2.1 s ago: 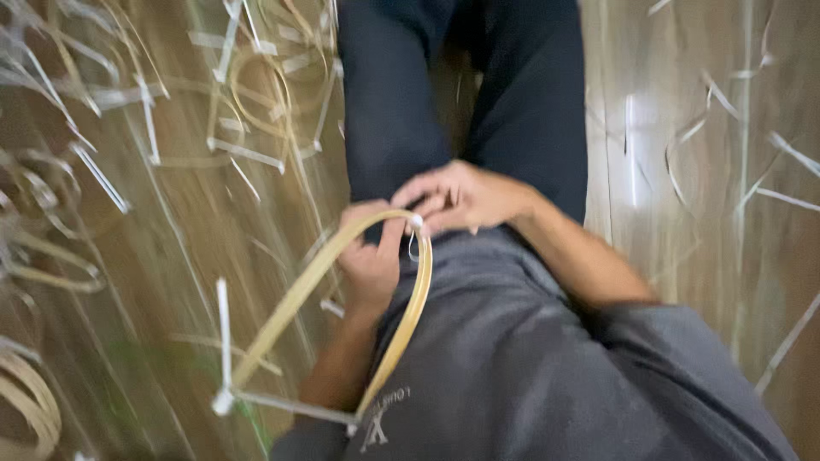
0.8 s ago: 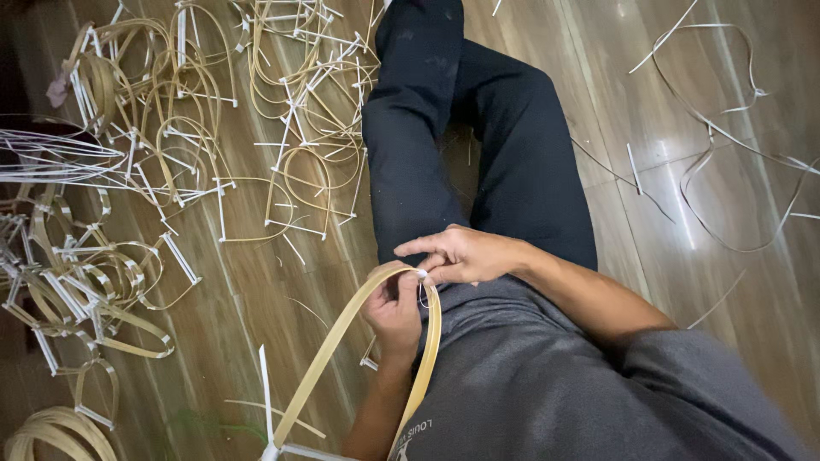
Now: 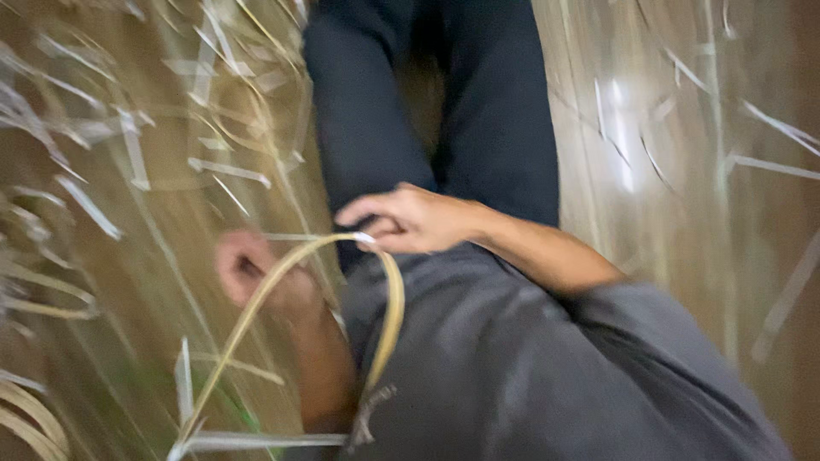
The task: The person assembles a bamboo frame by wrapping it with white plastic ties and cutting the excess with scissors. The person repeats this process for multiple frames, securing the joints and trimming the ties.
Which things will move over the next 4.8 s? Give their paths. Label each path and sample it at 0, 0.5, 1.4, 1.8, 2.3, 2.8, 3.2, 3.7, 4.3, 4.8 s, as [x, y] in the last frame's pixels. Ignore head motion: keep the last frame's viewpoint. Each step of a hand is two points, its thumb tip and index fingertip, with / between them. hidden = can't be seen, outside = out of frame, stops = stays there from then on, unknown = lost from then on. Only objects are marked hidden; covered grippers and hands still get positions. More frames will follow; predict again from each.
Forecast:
bamboo arch frame: [307, 250] [307, 278] [298, 283] [293, 279] [321, 271] [183, 287] [194, 233] [293, 205] [317, 203] [304, 210]
black-handled scissors: hidden hidden hidden hidden hidden hidden hidden hidden [646, 103] [335, 189]
short white plastic tie: [327, 237] [327, 255] [360, 251] [310, 236] [309, 252] [271, 244] [236, 237] [186, 226] [211, 210] [228, 234]
left hand: [267, 238]/[262, 246] [340, 244]/[333, 238] [330, 241]/[320, 246] [326, 226]/[329, 226] [354, 257]/[374, 253] [78, 279]/[106, 270] [45, 325]/[106, 325] [188, 266]/[213, 274] [216, 249]/[231, 254] [228, 280]/[259, 284]
right hand: [372, 247]/[344, 221] [369, 254]/[336, 208] [373, 254]/[333, 231] [373, 253]/[336, 229] [369, 248]/[334, 227] [555, 109]/[554, 120] [521, 180]/[525, 182] [524, 174]/[533, 170] [602, 103]/[601, 115] [351, 224]/[360, 190]

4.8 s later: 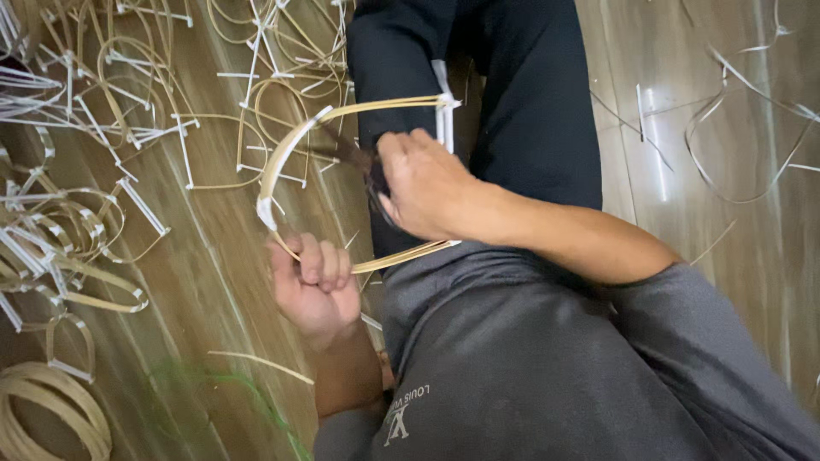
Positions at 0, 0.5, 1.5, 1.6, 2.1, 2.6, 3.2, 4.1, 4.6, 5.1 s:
bamboo arch frame: [336, 182] [334, 180] [334, 170] [335, 169] [354, 174] [354, 180] [351, 171] [338, 178] [253, 226] [256, 209]
black-handled scissors: [365, 164] [374, 157] [372, 180] [374, 182] [364, 186] [402, 148] [358, 191] [351, 213] [454, 105] [438, 139]
short white plastic tie: [266, 202] [272, 203] [266, 200] [267, 198] [290, 200] [283, 202] [289, 195] [259, 218] [167, 370] [157, 327]
left hand: [265, 246]/[294, 250] [268, 245]/[295, 248] [263, 246]/[293, 246] [263, 244]/[294, 246] [283, 241]/[312, 246] [276, 242]/[309, 247] [280, 239]/[313, 242] [257, 258]/[289, 259] [187, 355]/[217, 351] [176, 326]/[208, 326]
right hand: [380, 199]/[390, 164] [399, 190]/[416, 152] [390, 209]/[404, 172] [390, 208]/[404, 172] [384, 214]/[394, 177] [413, 178]/[435, 141] [377, 218]/[398, 187] [375, 238]/[392, 217] [448, 145]/[474, 114] [436, 169]/[466, 128]

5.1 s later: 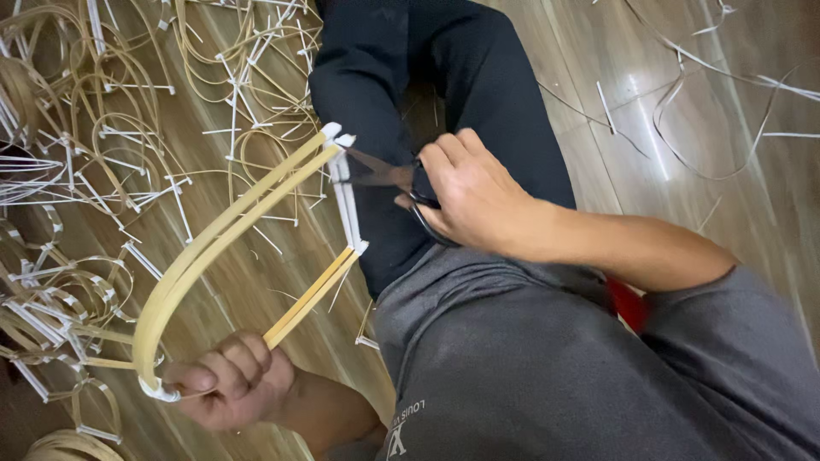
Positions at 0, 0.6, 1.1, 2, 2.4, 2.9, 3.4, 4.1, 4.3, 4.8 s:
bamboo arch frame: [243, 262] [259, 265] [271, 277] [296, 287] [307, 282] [338, 268] [391, 237] [418, 205] [374, 204] [387, 213]
black-handled scissors: [404, 178] [421, 176] [447, 225] [476, 238] [482, 247] [559, 148] hidden hidden hidden hidden
short white plastic tie: [156, 389] [166, 372] [155, 288] [197, 278] [211, 270] [262, 243] [377, 235] [398, 176] hidden hidden
left hand: [175, 386]/[206, 382] [172, 374]/[210, 370] [169, 315]/[180, 328] [192, 300]/[211, 317] [204, 293]/[222, 305] [250, 290]/[269, 297] [338, 301]/[365, 308] [380, 249]/[384, 255] [297, 222]/[322, 227] [304, 218]/[325, 224]
right hand: [405, 205]/[428, 164] [424, 198]/[460, 175] [475, 236]/[465, 200] [500, 245]/[490, 216] [503, 257]/[504, 231] [537, 152]/[550, 166] [539, 193]/[550, 192] [519, 184]/[525, 177] [529, 177]/[534, 168] [468, 170]/[461, 139]

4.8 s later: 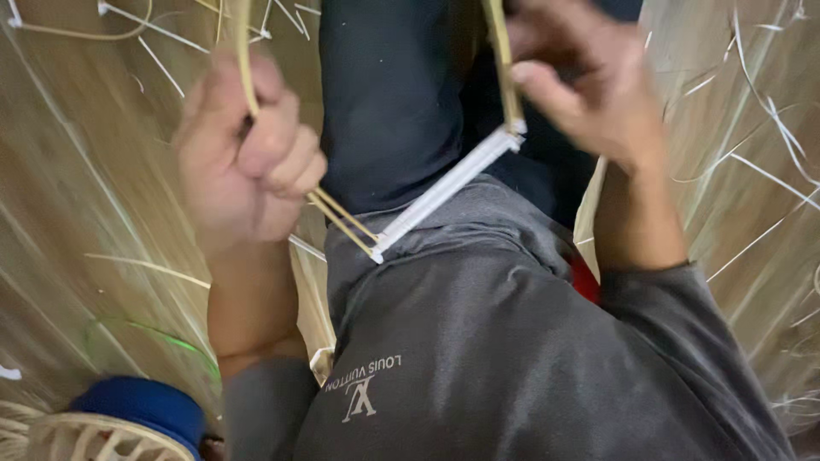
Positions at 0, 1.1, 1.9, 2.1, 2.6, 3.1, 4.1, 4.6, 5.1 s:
bamboo arch frame: [378, 115] [367, 116] [370, 112] [369, 113] [368, 103] [201, 28] [392, 69] [370, 55] [278, 23]
short white plastic tie: hidden hidden outside outside outside [332, 7] [392, 69] [368, 38] outside
long white plastic tie: [654, 88] [654, 88] [654, 88] [654, 88] [654, 88] [654, 88] [674, 44] [703, 64] hidden
left hand: [220, 69]/[262, 100] [200, 58]/[238, 89] [224, 74]/[249, 91] [217, 67]/[244, 90] [207, 59]/[239, 95] [33, 229]/[84, 213] [404, 147]/[405, 155] [367, 126]/[381, 152] [291, 131]/[307, 145]
right hand: [517, 75]/[534, 16] [479, 128]/[457, 83] [478, 126]/[452, 97] [478, 123]/[452, 94] [484, 122]/[460, 86] [627, 70]/outside [653, 34]/[684, 5] [699, 12]/[698, 8] outside

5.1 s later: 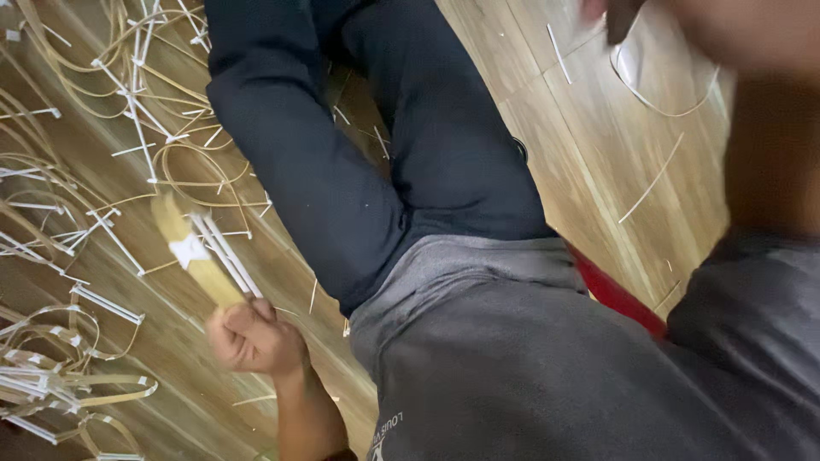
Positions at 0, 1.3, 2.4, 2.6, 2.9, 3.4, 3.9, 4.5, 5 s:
bamboo arch frame: [199, 256] [160, 300] [324, 240] [327, 248] [324, 237] [295, 261] [329, 251] [354, 246] [358, 249]
short white plastic tie: [187, 250] [143, 295] [321, 228] [324, 237] [321, 229] [296, 248] [334, 241] [350, 240] [357, 239]
long white plastic tie: hidden [329, 271] [322, 300] [323, 306] [321, 299] [333, 334] [339, 318] [346, 320] [353, 313]
left hand: [234, 307]/[252, 307] [202, 363]/[242, 347] [315, 306]/[334, 300] [319, 312]/[338, 304] [316, 303]/[336, 295] [301, 338]/[314, 325] [321, 328]/[333, 316] [328, 317]/[343, 319] [339, 309]/[356, 307]
right hand: [592, 19]/[578, 22] [444, 193]/[454, 175] [335, 335]/[337, 327] [335, 338]/[341, 331] [333, 337]/[343, 326] [355, 380]/[368, 359] [358, 350]/[387, 332] [370, 361]/[394, 341] [373, 342]/[397, 325]

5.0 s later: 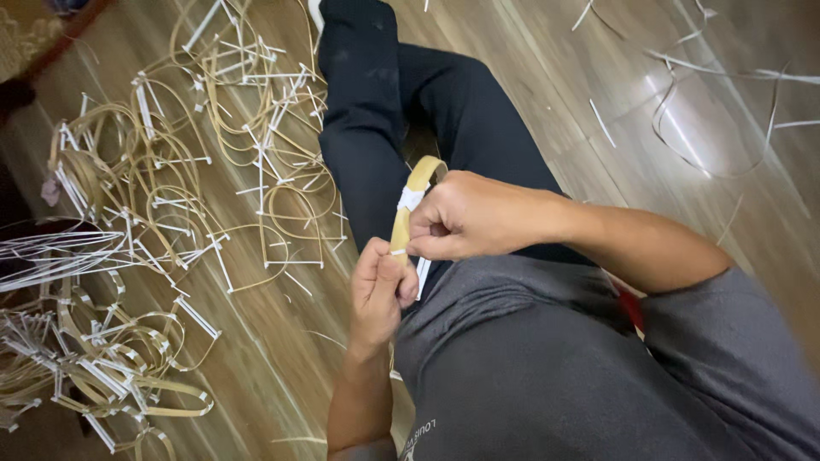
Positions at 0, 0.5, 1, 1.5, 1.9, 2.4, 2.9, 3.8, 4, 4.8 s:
bamboo arch frame: [411, 207] [414, 204] [416, 198] [407, 197] [398, 207] [450, 231] [391, 200] [392, 175] [387, 174] [370, 166]
short white plastic tie: [411, 199] [413, 192] [417, 188] [406, 190] [385, 205] [444, 218] [401, 194] [389, 164] [384, 168] [373, 166]
long white plastic tie: [400, 252] [405, 250] [409, 249] [397, 251] [391, 256] [376, 246] [373, 228] [361, 320] [372, 320] [393, 291]
left hand: [388, 254]/[401, 263] [389, 247]/[403, 262] [391, 247]/[404, 258] [380, 251]/[395, 265] [358, 262]/[372, 277] [393, 264]/[409, 279] [383, 257]/[397, 248] [360, 217]/[369, 233] [354, 225]/[364, 238] [351, 222]/[356, 234]
right hand: [414, 251]/[435, 250] [417, 248]/[439, 250] [423, 246]/[453, 247] [412, 253]/[427, 250] [415, 253]/[423, 244] [358, 235]/[361, 231] [432, 273]/[416, 230] [392, 321]/[369, 316] [402, 319]/[385, 310] [426, 291]/[416, 283]

